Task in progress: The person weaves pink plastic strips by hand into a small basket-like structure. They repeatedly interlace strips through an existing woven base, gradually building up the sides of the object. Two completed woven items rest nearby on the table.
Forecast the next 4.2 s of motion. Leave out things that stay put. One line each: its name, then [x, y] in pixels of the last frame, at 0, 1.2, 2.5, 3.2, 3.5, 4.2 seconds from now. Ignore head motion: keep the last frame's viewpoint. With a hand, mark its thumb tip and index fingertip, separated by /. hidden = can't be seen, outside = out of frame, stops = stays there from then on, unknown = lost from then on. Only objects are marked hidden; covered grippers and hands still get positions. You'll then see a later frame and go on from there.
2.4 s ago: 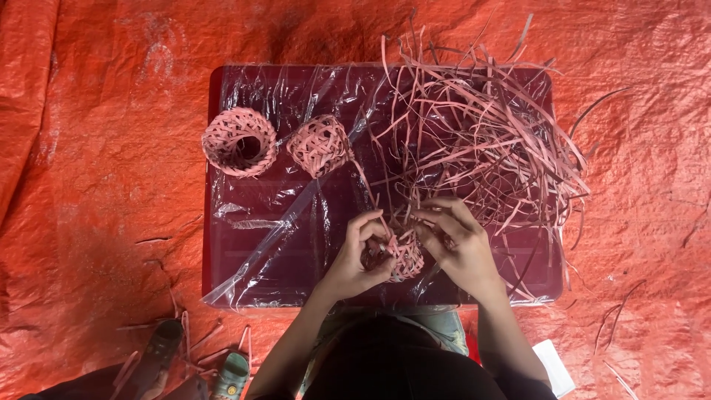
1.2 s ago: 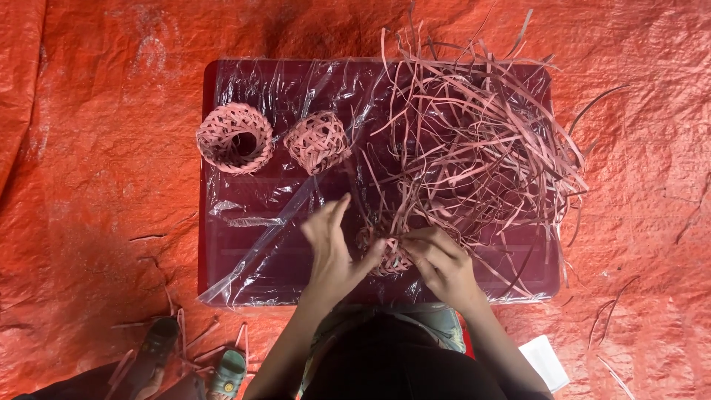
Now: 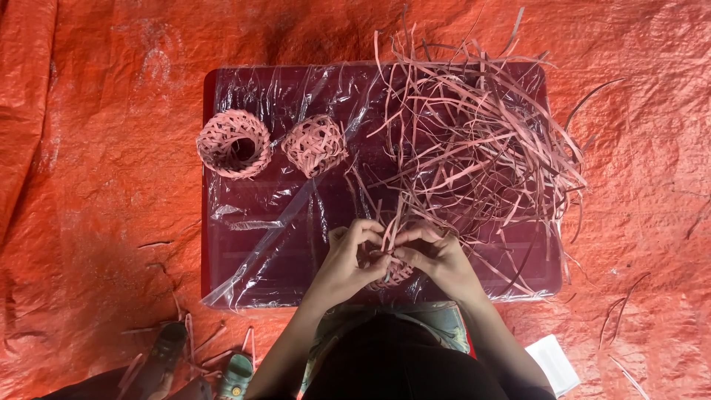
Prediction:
partly woven pink basket with loose strips: [389, 264] [391, 267] [390, 268] [399, 268] [401, 266] [405, 265]
left hand: [388, 263]/[381, 234] [385, 264]/[394, 231] [387, 262]/[398, 229] [386, 267]/[399, 228] [392, 260]/[396, 257] [400, 274]/[399, 273]
right hand: [395, 256]/[391, 243] [399, 259]/[394, 248] [404, 256]/[403, 251] [409, 259]/[411, 244] [416, 253]/[419, 239] [416, 252]/[419, 243]

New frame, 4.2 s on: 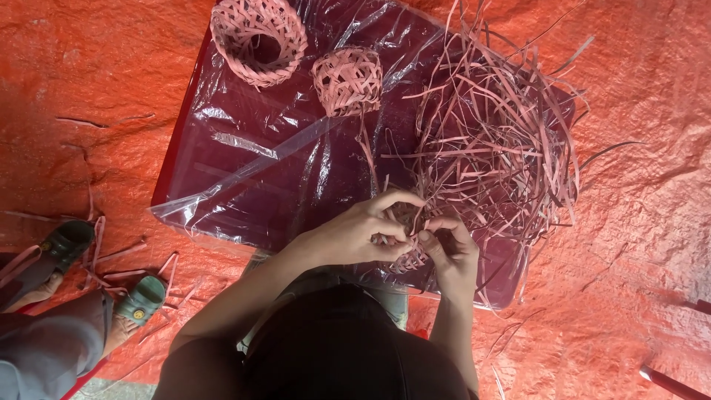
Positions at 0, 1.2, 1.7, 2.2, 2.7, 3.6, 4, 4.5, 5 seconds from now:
left hand: [405, 253]/[401, 251] [405, 239]/[407, 227] [408, 239]/[417, 227] [411, 240]/[422, 232] [414, 241]/[423, 237] [411, 241]/[422, 235] [405, 241]/[421, 237] [395, 244]/[412, 237] [404, 246]/[418, 235]
right hand: [416, 235]/[423, 227] [416, 229]/[424, 223] [423, 226]/[418, 221] [433, 233]/[421, 232] [429, 227]/[421, 239] [430, 234]/[422, 230] [424, 239]/[414, 232] [414, 237]/[414, 239] [414, 229]/[411, 239]

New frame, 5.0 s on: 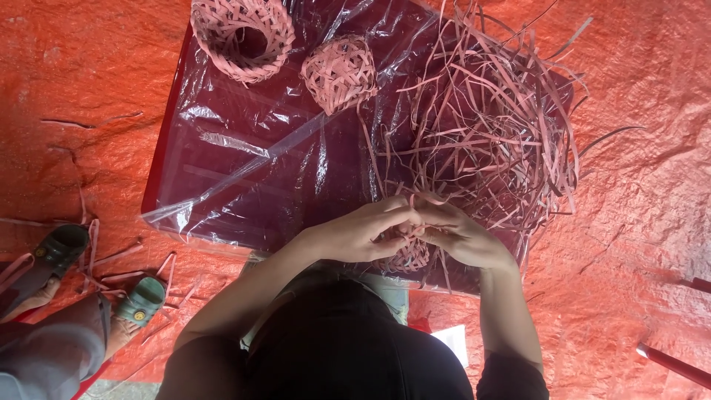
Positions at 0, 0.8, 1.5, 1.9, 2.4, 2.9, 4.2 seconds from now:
partly woven pink basket with loose strips: [407, 246] [404, 244] [401, 241] [406, 241] [400, 237] [397, 235] [399, 228]
left hand: [402, 243]/[416, 231] [400, 234]/[409, 226] [397, 236]/[417, 211] [399, 289]/[412, 219] [391, 247]/[404, 218] [388, 247]/[401, 216] [385, 246]/[400, 206]
right hand: [411, 227]/[409, 237] [426, 229]/[411, 232] [408, 245]/[404, 228] [416, 246]/[420, 232] [409, 242]/[417, 227] [406, 239]/[413, 226] [415, 203]/[422, 204]

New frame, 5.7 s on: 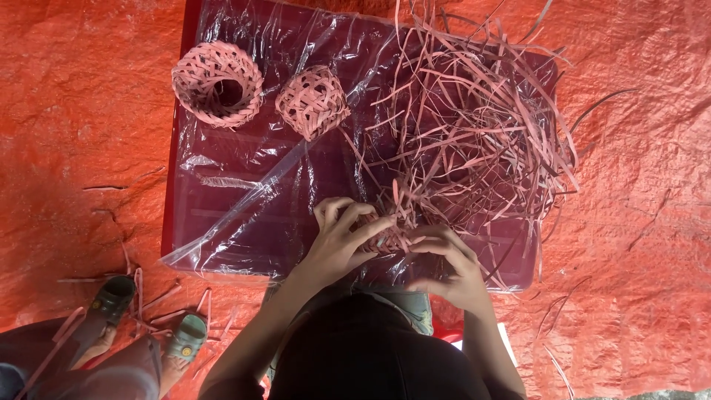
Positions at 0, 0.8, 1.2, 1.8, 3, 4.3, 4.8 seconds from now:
partly woven pink basket with loose strips: [388, 232] [398, 237] [395, 243] [395, 243] [391, 249] [392, 250] [390, 242]
left hand: [377, 249]/[393, 220] [402, 258]/[414, 226] [398, 247]/[405, 249] [404, 256]/[403, 256] [397, 241]/[402, 241] [389, 251]/[392, 250] [380, 239]/[379, 242]
right hand: [404, 290]/[410, 252] [430, 251]/[429, 236] [416, 255]/[418, 239] [410, 245]/[413, 231] [399, 250]/[411, 246] [401, 261]/[407, 254] [408, 246]/[402, 244]

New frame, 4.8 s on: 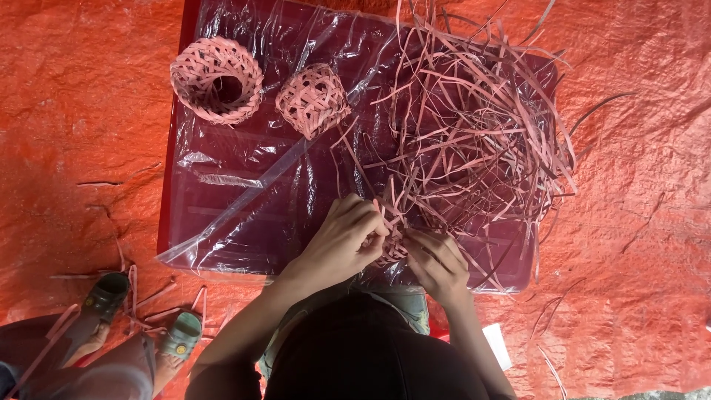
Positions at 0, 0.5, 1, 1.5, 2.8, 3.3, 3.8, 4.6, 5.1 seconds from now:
partly woven pink basket with loose strips: [389, 242] [386, 245] [390, 247] [398, 244] [399, 225] [398, 234] [397, 229] stops
left hand: [379, 239]/[378, 242] [377, 237]/[379, 231] [379, 252]/[378, 248] [390, 239]/[392, 233] [379, 240]/[378, 238] [394, 237]/[389, 236] [388, 239]/[382, 239] [395, 252]/[399, 230] [378, 225]/[378, 195]
right hand: [407, 246]/[402, 245] [411, 243]/[404, 244] [415, 247]/[408, 246] [418, 251]/[416, 265] [404, 249]/[397, 240] [407, 241]/[396, 235] [407, 242]/[394, 235] [413, 235]/[402, 241] [421, 238]/[414, 244]

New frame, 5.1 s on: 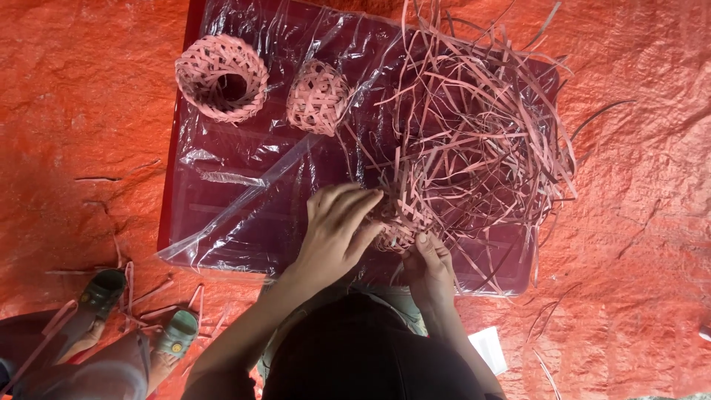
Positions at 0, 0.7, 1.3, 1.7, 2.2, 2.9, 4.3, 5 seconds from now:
partly woven pink basket with loose strips: [401, 228] [401, 232] [402, 232] [400, 231] [399, 255] [399, 265] [397, 254] [387, 234]
left hand: [380, 225]/[381, 195] [392, 229]/[385, 226] [390, 234]/[382, 224] [385, 234]/[385, 232] [390, 256]/[390, 257] [397, 263]/[408, 253] [391, 258]/[406, 256] [384, 238]/[393, 236]
right hand: [422, 239]/[415, 245] [410, 244]/[403, 253] [402, 241]/[400, 239] [397, 266]/[395, 268] [409, 246]/[411, 240] [418, 247]/[417, 253] [403, 225]/[404, 213] [400, 181]/[384, 177]

